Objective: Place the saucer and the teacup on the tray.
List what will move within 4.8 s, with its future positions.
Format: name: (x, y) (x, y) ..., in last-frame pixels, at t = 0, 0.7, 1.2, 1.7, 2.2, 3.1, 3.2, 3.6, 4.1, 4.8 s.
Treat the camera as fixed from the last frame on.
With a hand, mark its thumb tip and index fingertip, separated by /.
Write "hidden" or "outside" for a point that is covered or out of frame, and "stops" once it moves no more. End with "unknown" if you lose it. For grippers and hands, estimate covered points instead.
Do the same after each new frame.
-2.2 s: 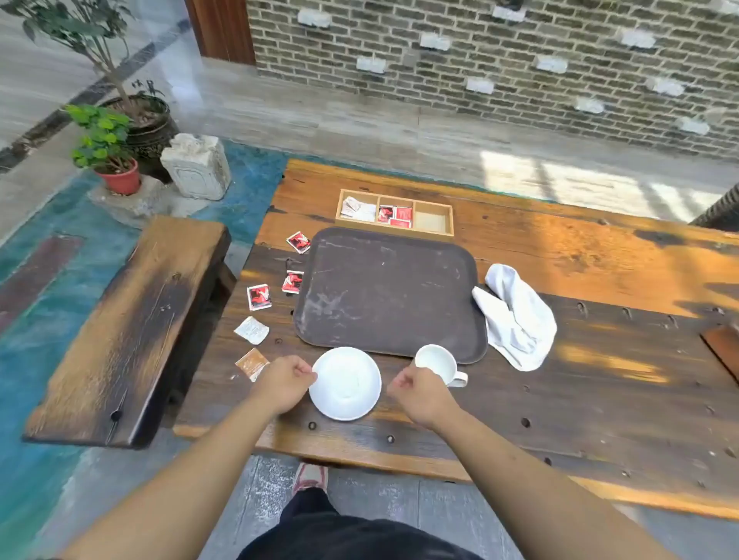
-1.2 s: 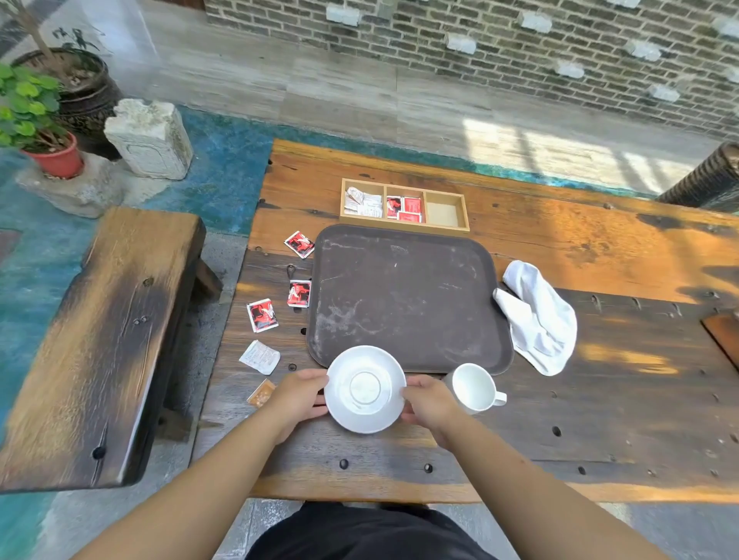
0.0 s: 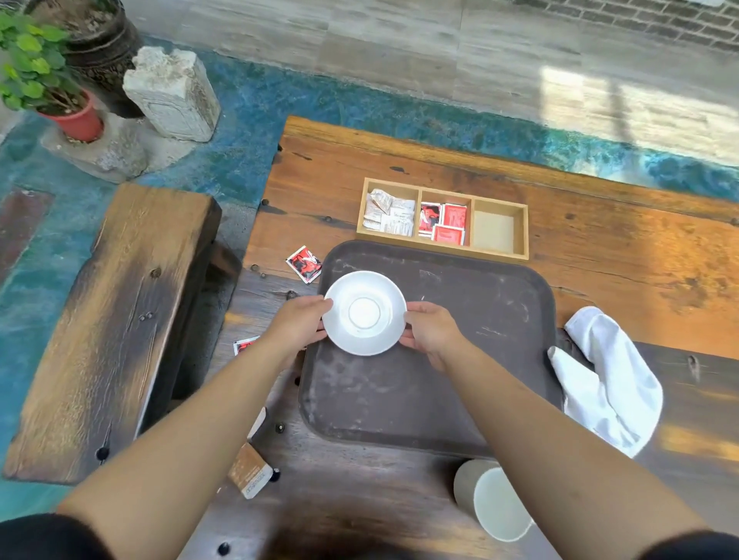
white saucer: (364, 313) (369, 293) (366, 301) stops
white teacup: (494, 499) (494, 499) (494, 499) (494, 499) (494, 499) (468, 471) (459, 453) (425, 364) (384, 298) (374, 283)
left hand: (330, 302)/(328, 302) (347, 286)/(335, 283) (351, 302)/(344, 297) (408, 427)/(403, 403) (409, 500)/(416, 434) (372, 460)/(366, 392) (368, 450)/(359, 381) (365, 412)/(356, 348) (369, 413)/(366, 351) (362, 412)/(367, 351)
right hand: (406, 320)/(398, 312) (407, 303)/(401, 293) (421, 311)/(415, 307) (512, 421)/(507, 423) (532, 526)/(541, 541) (506, 502)/(507, 517) (500, 484)/(497, 494) (461, 386)/(453, 392) (414, 313)/(404, 318) (401, 298)/(392, 301)

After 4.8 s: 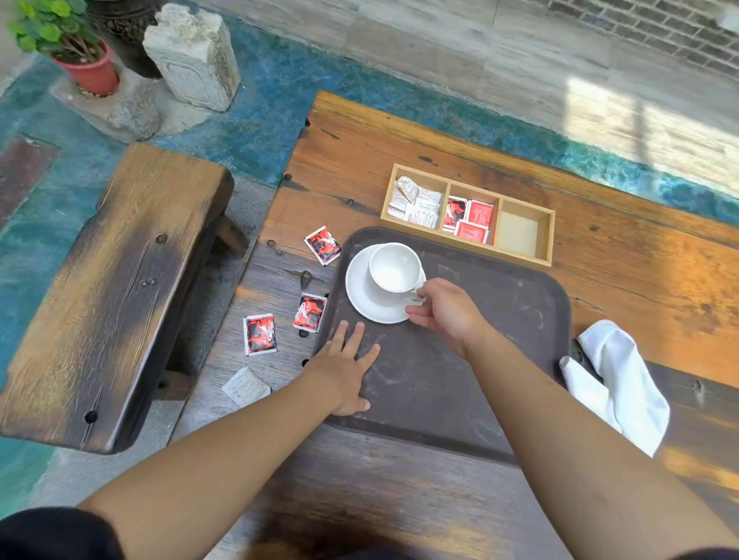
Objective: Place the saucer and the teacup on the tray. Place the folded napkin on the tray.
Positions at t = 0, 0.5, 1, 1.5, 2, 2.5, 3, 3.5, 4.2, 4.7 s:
white cloth napkin: (619, 387) (619, 387) (619, 387) (619, 387) (619, 387) (619, 387) (619, 387) (629, 430) (615, 411) (577, 381)
left hand: (368, 401)/(379, 340) (372, 317)/(358, 307) (395, 301)/(393, 245) (406, 300)/(389, 249) (369, 333)/(358, 311) (478, 443)/(468, 424) (615, 498)/(604, 472) (638, 510)/(632, 497) (685, 455)/(692, 452) (679, 385)/(648, 381)
right hand: (422, 290)/(412, 293) (418, 291)/(421, 288) (395, 295)/(419, 265) (401, 295)/(415, 259) (430, 328)/(442, 297) (549, 464)/(546, 446) (621, 496)/(615, 475) (665, 528)/(660, 520) outside outside

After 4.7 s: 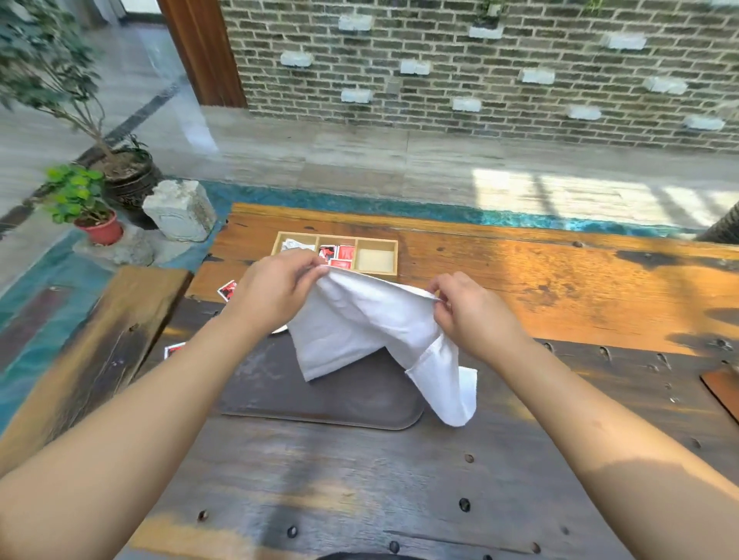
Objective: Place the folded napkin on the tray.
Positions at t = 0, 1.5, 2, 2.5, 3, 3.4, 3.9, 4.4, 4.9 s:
white cloth napkin: (375, 327) (330, 428) (320, 489) (329, 460) (332, 437) (338, 436) (335, 433) (311, 439) (293, 438)
left hand: (322, 267)/(319, 273) (211, 532)/(219, 535) outside (201, 481)/(207, 480) (234, 393)/(240, 395) (252, 393)/(251, 378) (340, 460)/(342, 440) (409, 519)/(376, 477) (328, 469)/(326, 481)
right hand: (438, 304)/(432, 294) (443, 511)/(433, 510) outside (432, 461)/(428, 466) (422, 384)/(424, 395) (420, 387)/(416, 374) (418, 399)/(426, 406) (384, 419)/(378, 425) (342, 392)/(336, 401)

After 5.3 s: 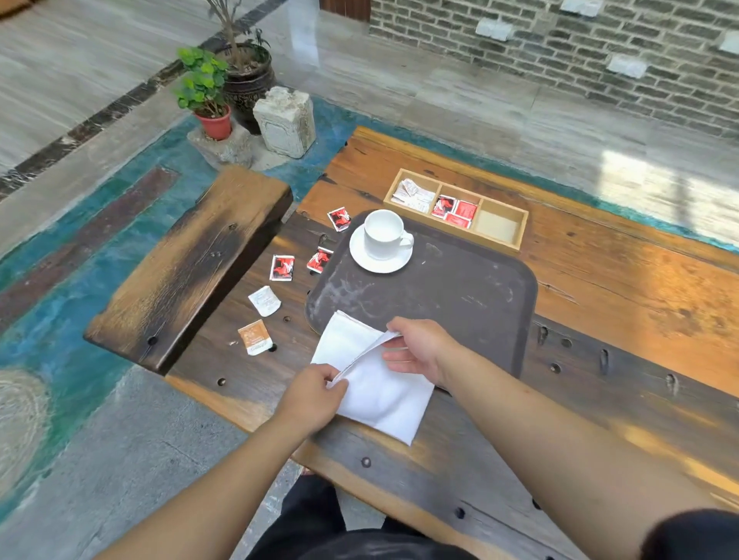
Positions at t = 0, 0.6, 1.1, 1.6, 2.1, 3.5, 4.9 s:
white cloth napkin: (374, 379) (347, 368) (354, 363) (363, 376) (384, 417) (377, 410) (378, 417)
left hand: (342, 383)/(338, 395) (303, 362)/(298, 371) (306, 381)/(318, 372) (317, 420)/(332, 393) (336, 438)/(335, 441) (335, 404)/(324, 408) (364, 434)/(363, 438)
right hand: (389, 327)/(385, 334) (340, 313)/(343, 322) (372, 399)/(373, 397) (395, 442)/(392, 432) (424, 478)/(430, 480) (374, 452)/(376, 433) (397, 441)/(406, 471)

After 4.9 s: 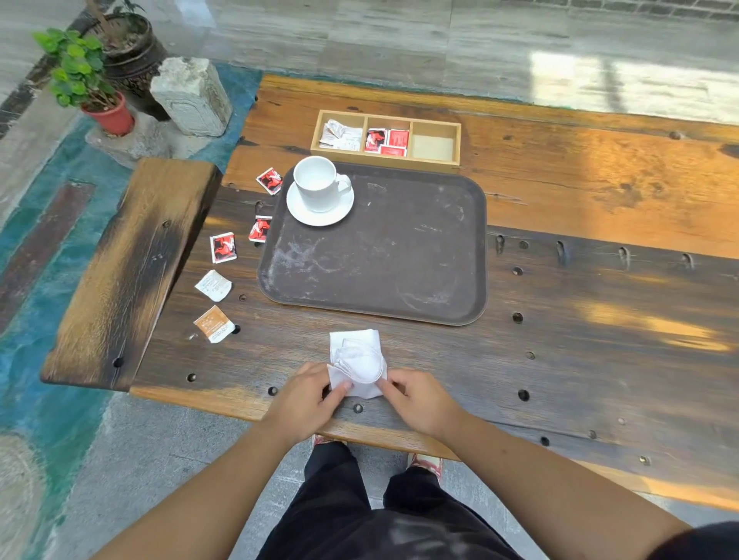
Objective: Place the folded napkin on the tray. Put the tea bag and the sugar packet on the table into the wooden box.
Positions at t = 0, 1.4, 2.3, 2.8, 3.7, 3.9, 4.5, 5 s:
white cloth napkin: (357, 363) (347, 362) (358, 269) (410, 218) (424, 207) stops
left hand: (347, 382)/(349, 387) (333, 360)/(312, 361) (349, 254)/(354, 257) (397, 205)/(396, 217) (417, 218)/(419, 196) (416, 220)/(418, 196) (392, 225)/(397, 209) (256, 287)/(252, 276)
right hand: (380, 379)/(396, 403) (359, 352)/(374, 360) (370, 253)/(364, 258) (427, 206)/(418, 211) (429, 219)/(436, 198) (427, 220)/(436, 201) (427, 231)/(431, 219) (348, 253)/(355, 246)

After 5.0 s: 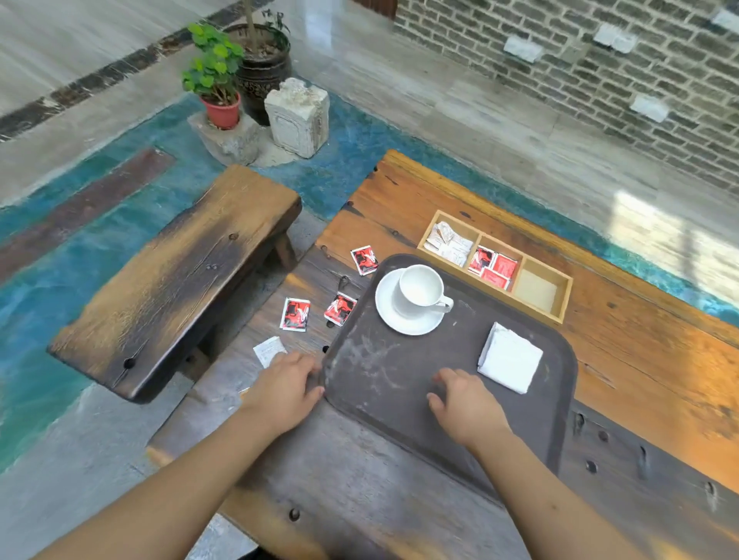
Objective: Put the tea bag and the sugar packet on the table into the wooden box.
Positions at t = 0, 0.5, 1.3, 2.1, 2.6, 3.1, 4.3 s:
red tea bag: (296, 314) (296, 314) (296, 314) (343, 277) (344, 272) (391, 236) (484, 263)
red tea bag: (339, 308) (339, 308) (314, 329) (347, 272) (347, 268) (394, 236) (495, 264)
red tea bag: (365, 260) (365, 260) (365, 260) (360, 254) (346, 260) (394, 236) (502, 264)
white sugar packet: (269, 350) (277, 350) (282, 371) (281, 358) (291, 322) (346, 256) (458, 248)
brown and white sugar packet: (261, 399) (261, 399) (275, 378) (273, 353) (282, 316) (344, 240) (461, 246)
left hand: (321, 388)/(319, 370) (260, 407)/(277, 339) (280, 387)/(274, 355) (274, 357)/(260, 345) (278, 320)/(274, 321) (345, 247)/(347, 246) (458, 248)/(452, 235)
right hand: (431, 391)/(436, 381) (332, 351)/(338, 336) (312, 335)/(315, 308) (351, 275)/(360, 258) (350, 271)/(350, 247) (394, 241)/(393, 230) (500, 271)/(505, 259)

